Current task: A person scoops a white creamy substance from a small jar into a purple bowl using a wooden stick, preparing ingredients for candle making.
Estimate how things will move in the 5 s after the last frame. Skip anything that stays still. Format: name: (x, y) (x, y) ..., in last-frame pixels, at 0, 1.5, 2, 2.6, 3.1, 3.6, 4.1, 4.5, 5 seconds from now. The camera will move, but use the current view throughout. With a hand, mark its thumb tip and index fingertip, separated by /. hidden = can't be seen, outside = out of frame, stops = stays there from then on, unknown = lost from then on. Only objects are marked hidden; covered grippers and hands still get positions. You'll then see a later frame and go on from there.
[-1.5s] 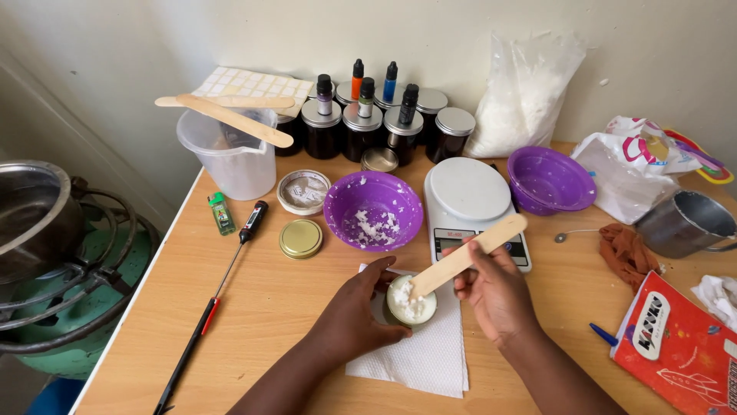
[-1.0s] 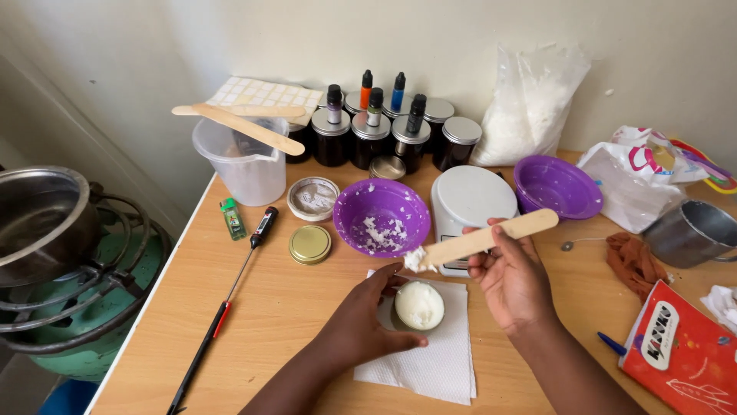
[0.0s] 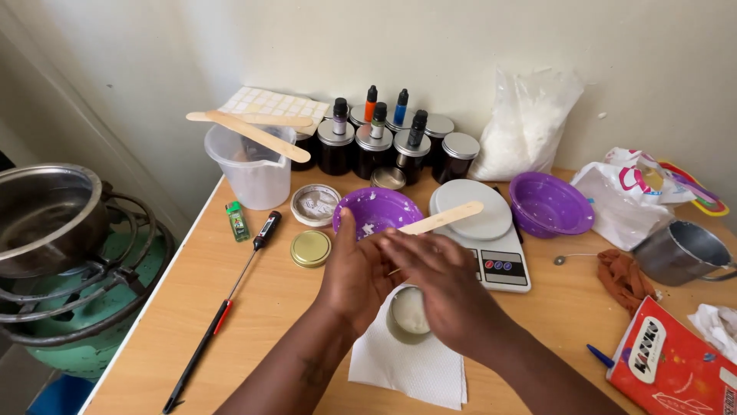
red exercise book: (679, 364) hidden hidden (579, 357) (601, 352) (596, 350) (594, 354) stops
blue pen: (600, 356) hidden hidden (503, 282) (538, 267) stops
left hand: (343, 212)/(410, 233) (471, 336)/(473, 336) (568, 383)/(540, 347) (565, 385)/(549, 363) (578, 397)/(564, 349) outside/(557, 343) outside/(568, 329) outside/(568, 326) outside/(567, 319)

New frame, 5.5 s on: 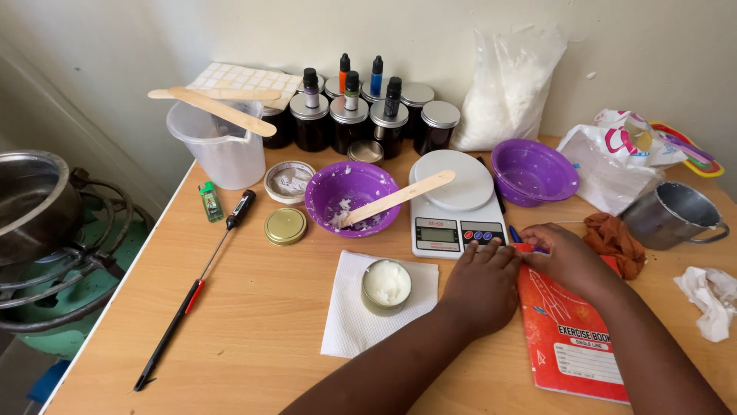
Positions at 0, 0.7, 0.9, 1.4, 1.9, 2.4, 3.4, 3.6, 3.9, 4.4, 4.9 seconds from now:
wooden stick with wax on its tip: (397, 198) (397, 198) (397, 198) (397, 198) (397, 198) (397, 198) (421, 200) (428, 203) (430, 208) (440, 208) (468, 219)
red exercise book: (576, 325) (581, 322) (589, 322) (580, 292) (567, 286) stops
blue pen: (515, 235) (502, 210) stops
left hand: (516, 291)/(521, 255) (571, 393)/(576, 315) (584, 403)/(578, 328) (590, 371)/(578, 299) (420, 255)/(417, 255) (384, 303)/(366, 257) (317, 223)/(315, 232) (323, 215)/(324, 225) (327, 216)/(326, 221) (313, 209)/(320, 223) (394, 333)/(377, 264)
right hand: (523, 254)/(521, 236) (580, 238)/(579, 235) (626, 243)/(631, 254) (588, 233)/(593, 247) (495, 251)/(500, 235) (466, 247)/(461, 242) (462, 198)/(438, 198) (470, 200)/(449, 207) (472, 202)/(454, 209) (474, 211)/(461, 202) (519, 187)/(511, 205)

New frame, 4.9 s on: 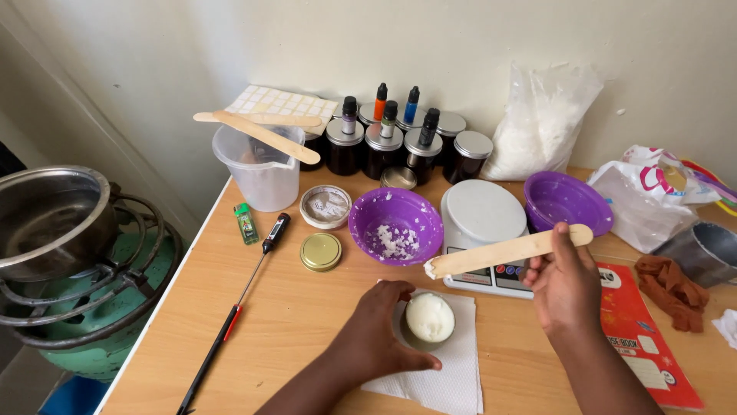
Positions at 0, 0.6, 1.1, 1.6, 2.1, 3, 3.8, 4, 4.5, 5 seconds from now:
wooden stick with wax on its tip: (509, 251) (527, 274) (523, 283) (512, 276) (489, 273) (504, 323) (518, 284) (526, 283) (513, 277) (491, 269)
left hand: (435, 367)/(414, 292) (438, 355)/(422, 301) (438, 356)/(420, 303) (438, 358)/(423, 301) (439, 358)/(423, 299) (431, 353)/(419, 288) (433, 355)/(422, 290) (433, 355)/(422, 292) (433, 356)/(422, 292) (426, 352)/(429, 288)
right hand: (562, 222)/(551, 239) (570, 254)/(556, 251) (557, 265)/(552, 263) (551, 255)/(540, 257) (528, 247)/(514, 251) (535, 340)/(508, 322) (555, 277)/(533, 271) (561, 271)/(544, 266) (553, 258)/(541, 258) (530, 242)/(515, 247)

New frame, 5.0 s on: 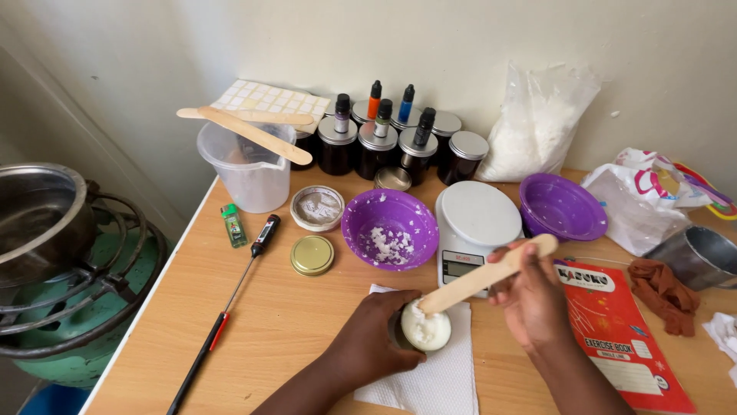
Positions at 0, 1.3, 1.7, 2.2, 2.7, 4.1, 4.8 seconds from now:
wooden stick with wax on its tip: (487, 274) (516, 289) (501, 320) (508, 317) (516, 295) (506, 283) (494, 317)
left hand: (420, 360)/(423, 294) (424, 363)/(414, 295) (423, 362)/(412, 289) (423, 361)/(415, 299) (417, 357)/(407, 288) (403, 347)/(403, 281) (427, 370)/(417, 276)
right hand: (527, 247)/(511, 251) (549, 271)/(540, 269) (536, 335)/(503, 327) (538, 318)/(513, 320) (548, 288)/(526, 279) (548, 272)/(522, 269) (520, 339)/(493, 324)

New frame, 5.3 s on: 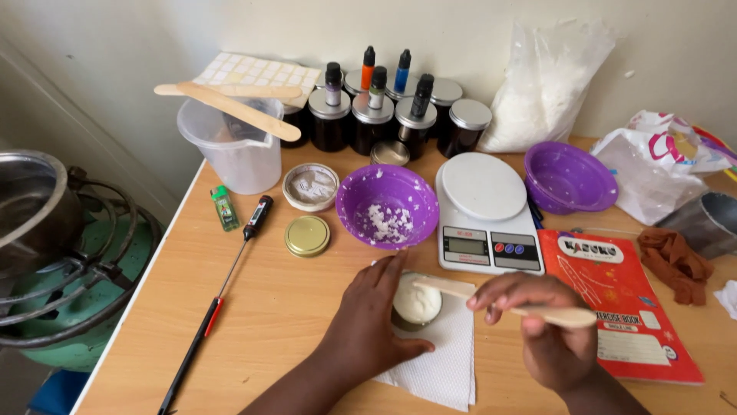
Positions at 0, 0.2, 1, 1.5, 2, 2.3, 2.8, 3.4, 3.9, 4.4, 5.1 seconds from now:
wooden stick with wax on its tip: (503, 300) (510, 288) (503, 312) (502, 306) (513, 278) (516, 262) (522, 257) (474, 261) (513, 269) (487, 256) (506, 252)
left hand: (431, 353)/(404, 250) (432, 352)/(404, 249) (434, 350)/(416, 252) (431, 345)/(409, 253) (427, 348)/(411, 262) (422, 342)/(406, 262) (421, 342)/(409, 271) (422, 344)/(416, 276) stops
right hand: (531, 323)/(501, 308) (543, 299)/(513, 292) (526, 342)/(499, 320) (524, 331)/(497, 312) (547, 284)/(524, 266) (562, 248)/(547, 225) (564, 232)/(551, 223) (512, 235)/(503, 238) (541, 251)/(534, 247) (523, 227)/(513, 232) (544, 230)/(531, 231)

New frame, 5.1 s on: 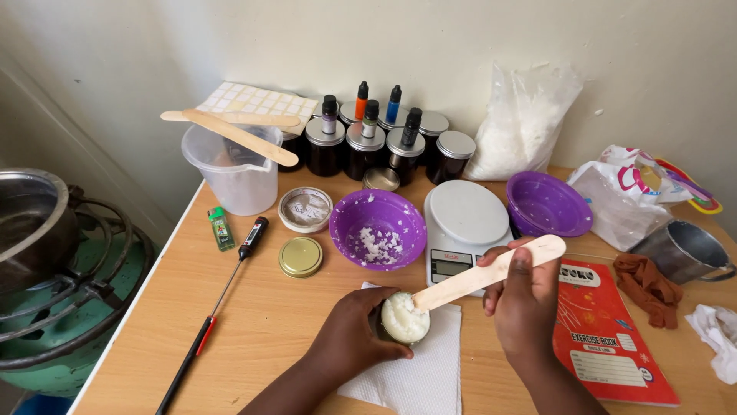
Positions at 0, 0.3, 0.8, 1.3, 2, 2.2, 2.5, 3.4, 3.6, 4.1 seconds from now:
wooden stick with wax on its tip: (488, 273) (454, 284) (526, 265) (465, 228) (450, 231) (453, 232) (450, 253) (465, 246) (459, 250) (450, 253)
small jar of white wax: (404, 318) (403, 320) (416, 303) (384, 208) (381, 213) (383, 214) (383, 209) (384, 212) (380, 206) (387, 212)
left hand: (412, 361)/(405, 298) (412, 363)/(408, 303) (425, 337)/(406, 274) (375, 229)/(386, 182) (368, 230)/(385, 186) (370, 231)/(387, 187) (364, 229)/(390, 185) (360, 224)/(392, 188) (360, 219)/(388, 183) (365, 218)/(400, 195)
right hand: (522, 252)/(511, 254) (487, 253)/(477, 258) (568, 250)/(555, 239) (499, 233)/(470, 223) (499, 242)/(480, 240) (495, 246)/(478, 241) (475, 269)/(469, 268) (485, 263)/(478, 261) (486, 261)/(477, 263) (479, 262)/(469, 264)

